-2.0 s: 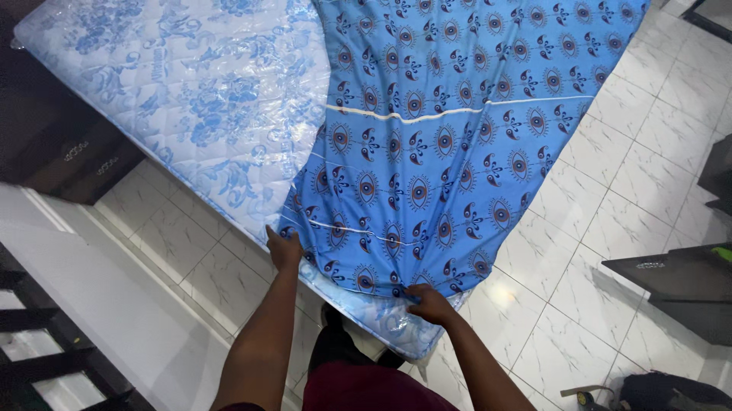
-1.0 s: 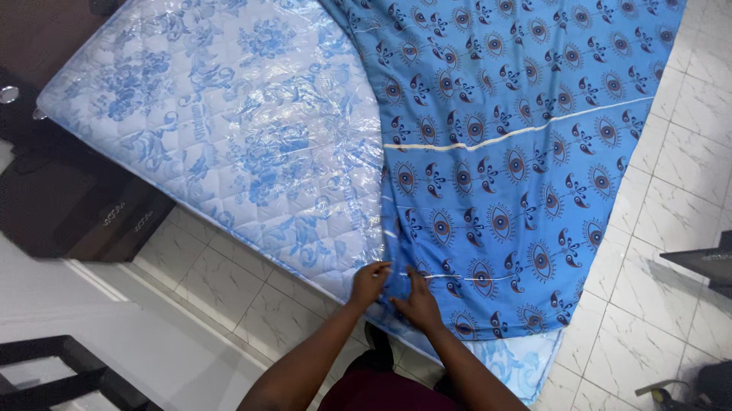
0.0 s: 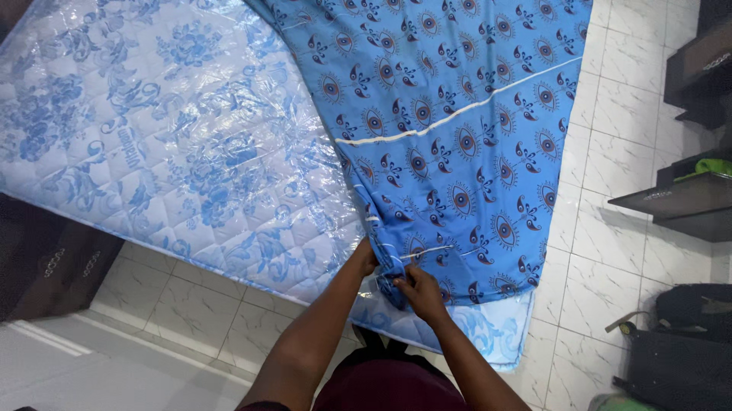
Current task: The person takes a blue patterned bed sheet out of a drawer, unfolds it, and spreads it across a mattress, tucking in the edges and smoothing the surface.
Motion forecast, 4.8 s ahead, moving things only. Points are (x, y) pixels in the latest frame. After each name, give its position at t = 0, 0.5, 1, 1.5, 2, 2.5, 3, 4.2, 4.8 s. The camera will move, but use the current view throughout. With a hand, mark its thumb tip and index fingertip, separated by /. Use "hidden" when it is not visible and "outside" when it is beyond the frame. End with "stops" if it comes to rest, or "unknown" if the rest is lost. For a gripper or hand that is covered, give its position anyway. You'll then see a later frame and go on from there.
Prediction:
blue patterned bed sheet: (446, 120) (455, 108) (457, 110) (460, 115) (446, 129) (443, 136) (436, 117) (404, 103) (397, 100)
left hand: (386, 235)/(392, 234) (301, 242)/(305, 239) (289, 246)/(296, 231) (241, 274)/(240, 269) (397, 325)/(399, 294) (343, 286)/(340, 273) (299, 238)/(271, 226) (229, 190)/(227, 186) (274, 217)/(274, 206)
right hand: (397, 282)/(402, 278) (416, 283)/(421, 279) (410, 302)/(414, 294) (439, 296)/(437, 285) (406, 319)/(406, 312) (414, 325)/(411, 316) (351, 278)/(348, 257) (367, 231)/(376, 217) (278, 220)/(285, 219)

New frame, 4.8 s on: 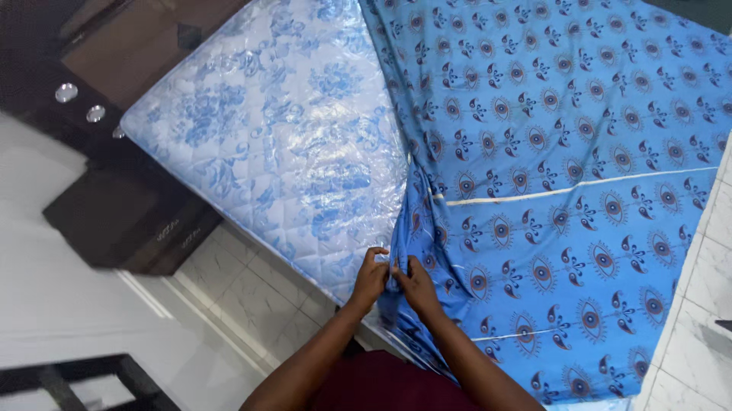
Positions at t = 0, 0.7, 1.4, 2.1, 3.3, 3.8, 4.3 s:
blue patterned bed sheet: (549, 177) (518, 155) (504, 154) (503, 159) (495, 158) (483, 151) (489, 162)
left hand: (388, 264)/(389, 253) (403, 203)/(415, 209) (367, 222)/(374, 234) (367, 210)/(379, 217) (379, 220)/(392, 220) (351, 176)/(371, 169) (256, 174)/(266, 167)
right hand: (394, 269)/(399, 269) (383, 305)/(382, 301) (408, 234)/(423, 220) (413, 251)/(408, 246) (364, 259)/(359, 243) (366, 266)/(361, 248) (369, 274)/(367, 255)

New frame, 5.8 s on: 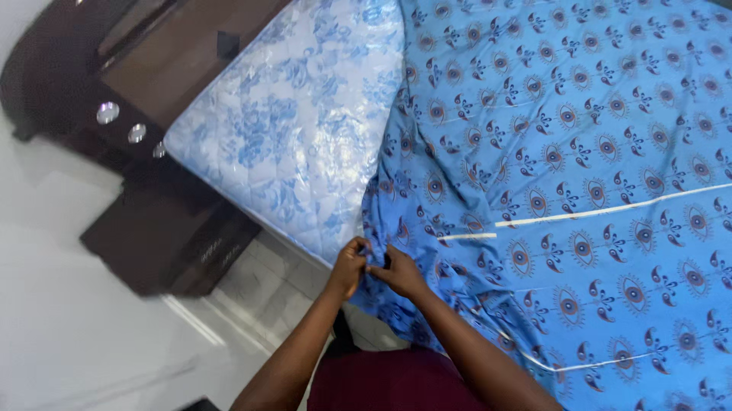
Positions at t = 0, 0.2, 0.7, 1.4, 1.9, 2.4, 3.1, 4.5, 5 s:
blue patterned bed sheet: (555, 183) (546, 179) (540, 148) (531, 144) (483, 138) (509, 124) (522, 134) (478, 135) (470, 147)
left hand: (364, 259)/(366, 248) (372, 241)/(373, 232) (355, 168)/(379, 173) (333, 187)/(333, 184) (240, 198)/(245, 196) (340, 201)/(342, 201) (368, 116)/(381, 125) (266, 126)/(253, 123) (267, 173)/(261, 165)
right hand: (370, 269)/(378, 256) (379, 260)/(383, 250) (362, 287)/(366, 282) (386, 210)/(400, 181) (371, 254)/(372, 235) (335, 210)/(345, 188) (334, 231)/(337, 230) (334, 210)/(345, 195) (344, 220)/(354, 205)

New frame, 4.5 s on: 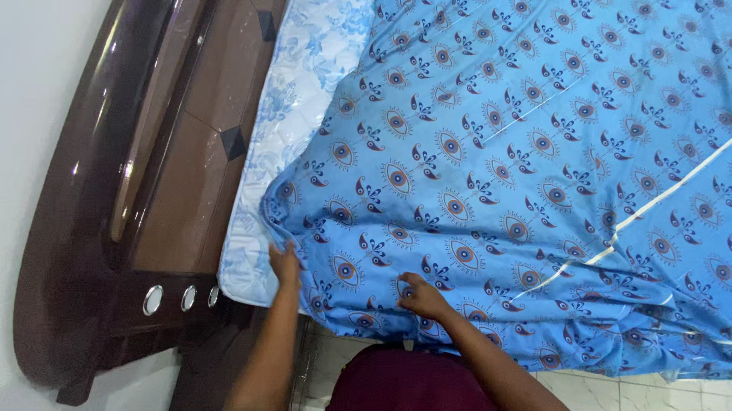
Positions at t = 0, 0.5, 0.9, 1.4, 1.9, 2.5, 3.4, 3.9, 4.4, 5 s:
blue patterned bed sheet: (526, 183) (517, 193) (502, 209) (493, 218) (488, 212) (476, 220) (472, 219) (467, 193) (472, 183) (511, 203)
left hand: (290, 238)/(272, 237) (308, 285)/(296, 278) (231, 291)/(216, 285) (311, 319)/(291, 296) (281, 317)/(248, 304) (280, 314)/(278, 307) (270, 303)/(272, 300) (280, 282)/(276, 279) (327, 275)/(310, 257) (338, 292)/(313, 275)
right hand: (400, 307)/(400, 281) (409, 308)/(410, 286) (386, 334)/(388, 306) (377, 337)/(376, 307) (375, 327)/(378, 299) (353, 298)/(354, 276) (402, 191)/(406, 189) (366, 151)/(364, 136) (356, 151)/(361, 114) (459, 290)/(490, 267)

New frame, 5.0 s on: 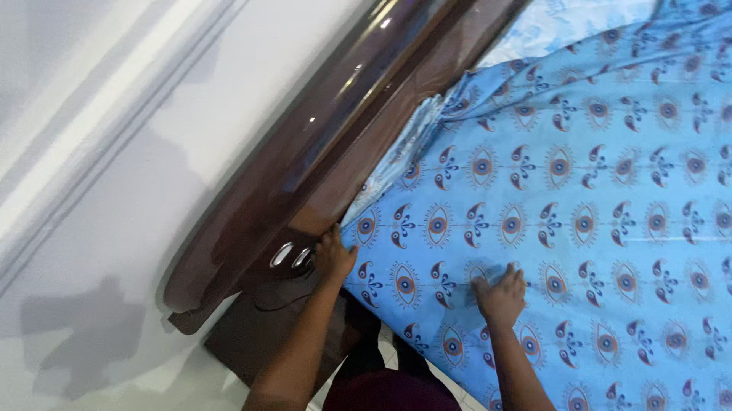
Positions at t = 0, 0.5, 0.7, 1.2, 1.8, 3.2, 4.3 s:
blue patterned bed sheet: (560, 211) (566, 180) stops
left hand: (356, 250)/(335, 227) (378, 349)/(379, 323) (382, 364)/(383, 335) (374, 382)/(379, 353) outside outside outside
right hand: (476, 279)/(513, 265) (419, 321)/(424, 296) (423, 371)/(422, 340) outside/(459, 379) outside outside outside

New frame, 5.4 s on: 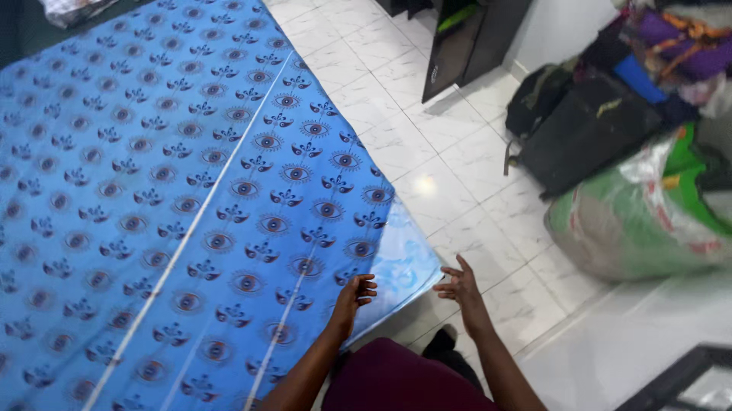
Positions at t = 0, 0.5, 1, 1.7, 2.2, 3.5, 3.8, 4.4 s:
blue patterned bed sheet: (172, 205) (172, 205) (172, 205) (172, 205) (229, 95) (230, 91) (225, 100) (236, 104)
left hand: (353, 278)/(371, 277) (375, 215)/(384, 216) (360, 176)/(360, 183) (343, 150)/(339, 152) (325, 161)/(321, 164) (299, 158)/(290, 166) (297, 151)/(284, 162) (378, 136)/(358, 133)
right hand: (454, 277)/(459, 256) (462, 182)/(459, 175) (421, 133)/(415, 134) (378, 129)/(365, 125) (372, 120)/(359, 114) (382, 133)/(375, 130) (383, 143)/(376, 145) (379, 127)/(377, 119)

